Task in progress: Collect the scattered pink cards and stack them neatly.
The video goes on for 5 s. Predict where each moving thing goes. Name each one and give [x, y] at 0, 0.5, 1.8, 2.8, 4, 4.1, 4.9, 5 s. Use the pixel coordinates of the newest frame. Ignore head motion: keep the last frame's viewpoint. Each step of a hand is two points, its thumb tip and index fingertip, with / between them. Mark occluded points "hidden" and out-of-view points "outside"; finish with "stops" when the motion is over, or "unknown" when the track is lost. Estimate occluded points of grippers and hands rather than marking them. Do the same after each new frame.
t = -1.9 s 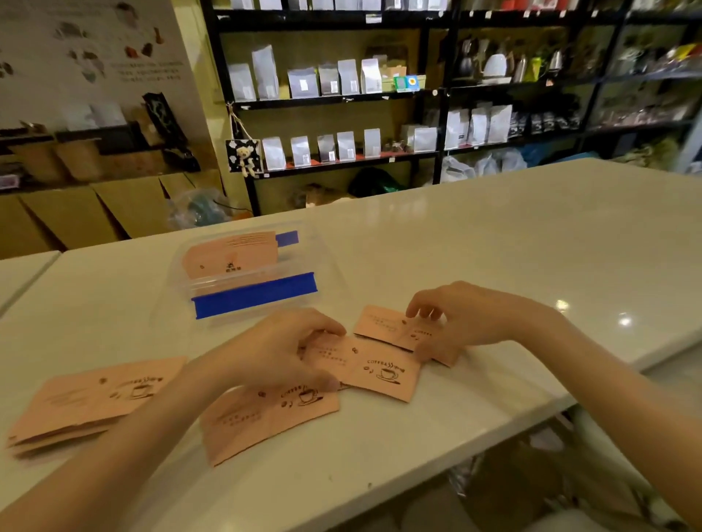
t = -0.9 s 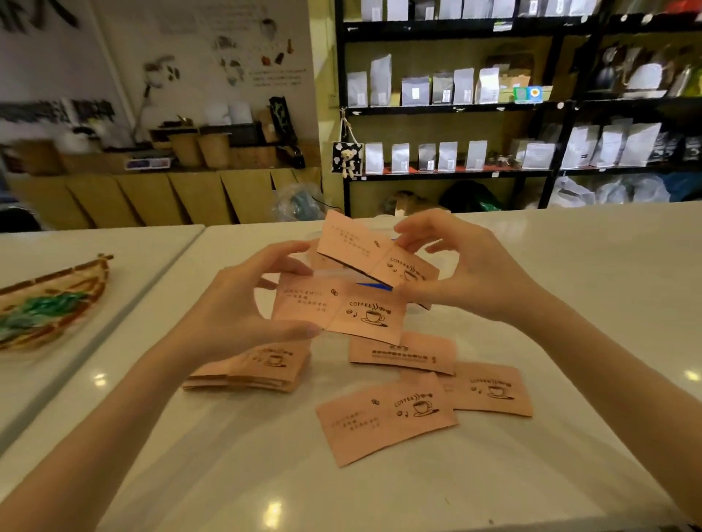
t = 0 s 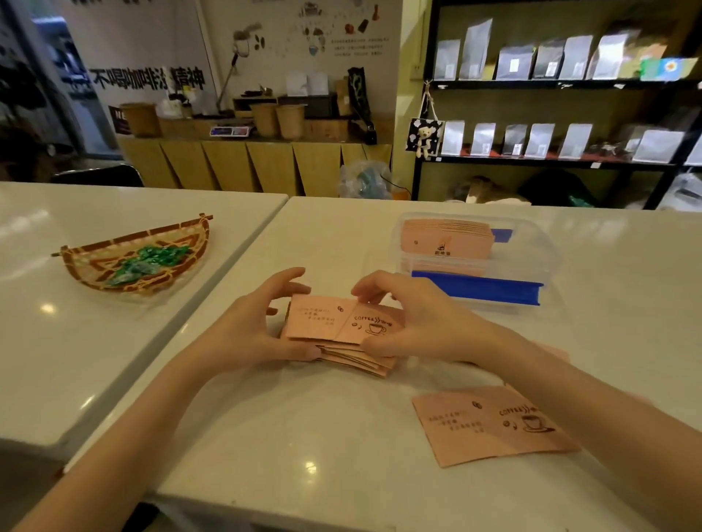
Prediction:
pink card with coffee cup print: [494, 423] [494, 423] [494, 326] [349, 318] stops
pink card with logo and text: [551, 353] [551, 353] [475, 282] hidden hidden hidden hidden hidden
pink card with coffee cup print: [600, 415] [600, 415] [600, 415] [600, 415] [589, 409] [590, 410] [468, 278] [433, 274]
left hand: [327, 355]/[313, 266] [457, 339]/[458, 287] [418, 292]/[424, 228] [317, 341]/[316, 270] [560, 430]/[556, 365] [563, 429]/[561, 364] [433, 292]/[439, 256] [403, 288]/[407, 256]
right hand: [355, 341]/[343, 289] [466, 334]/[452, 289] [536, 354]/[515, 284] [363, 341]/[362, 309] [623, 444]/[597, 370] [622, 440]/[599, 372] [489, 301]/[480, 260] [452, 293]/[445, 257]

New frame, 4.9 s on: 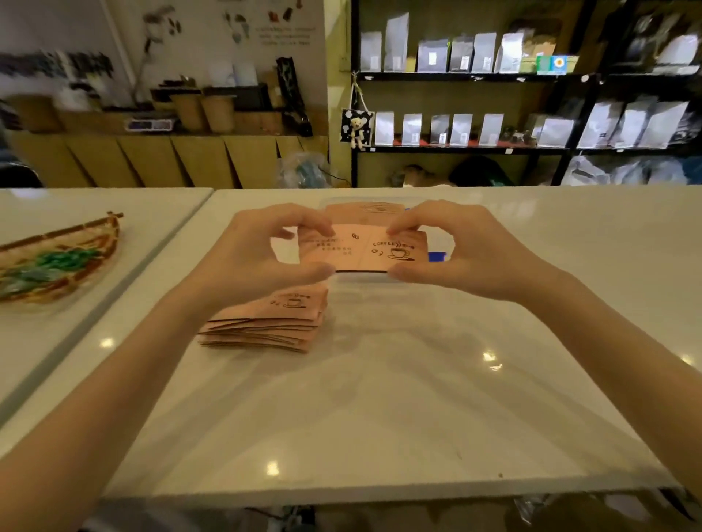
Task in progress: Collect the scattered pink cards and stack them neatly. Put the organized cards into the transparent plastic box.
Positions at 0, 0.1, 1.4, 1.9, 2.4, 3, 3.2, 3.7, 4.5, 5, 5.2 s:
stack of pink cards: [267, 320] [267, 320] [265, 320] [282, 310] [336, 291] [338, 295] [338, 294] [342, 294] [340, 294] [347, 276] [362, 213]
pink card with coffee cup print: [363, 248] [331, 246] [259, 301] hidden hidden hidden hidden hidden hidden hidden hidden
left hand: [337, 264]/[342, 231] [310, 263]/[312, 233] [230, 316]/[249, 301] [247, 331]/[261, 293] [316, 311]/[312, 263] [319, 315]/[301, 246] [320, 309]/[299, 245] [315, 306]/[303, 247] [311, 307]/[317, 267] [324, 286]/[335, 257] [336, 221]/[346, 193]
right hand: [385, 268]/[379, 232] [353, 263]/[348, 232] [277, 311]/[278, 303] [290, 316]/[286, 289] [352, 307]/[349, 257] [354, 315]/[365, 249] [347, 313]/[365, 249] [355, 314]/[370, 247] [366, 306]/[363, 260] [375, 279]/[367, 255] [390, 210]/[381, 190]

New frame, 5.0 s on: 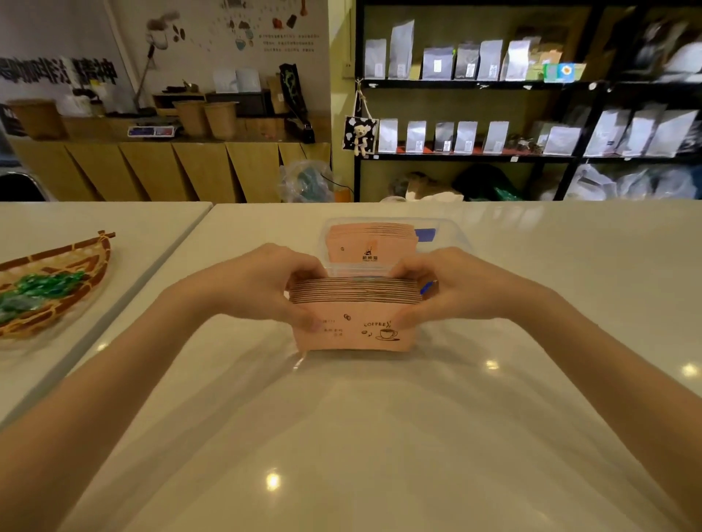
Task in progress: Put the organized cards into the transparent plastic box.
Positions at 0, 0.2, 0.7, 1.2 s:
stack of pink cards: [354, 314] [372, 245] [381, 240] [379, 258]
left hand: [330, 325]/[341, 291] [343, 253]/[354, 221] [362, 242]/[369, 216] [353, 264]/[361, 241]
right hand: [386, 319]/[376, 288] [403, 243]/[393, 218] [404, 237]/[400, 210] [396, 258]/[391, 235]

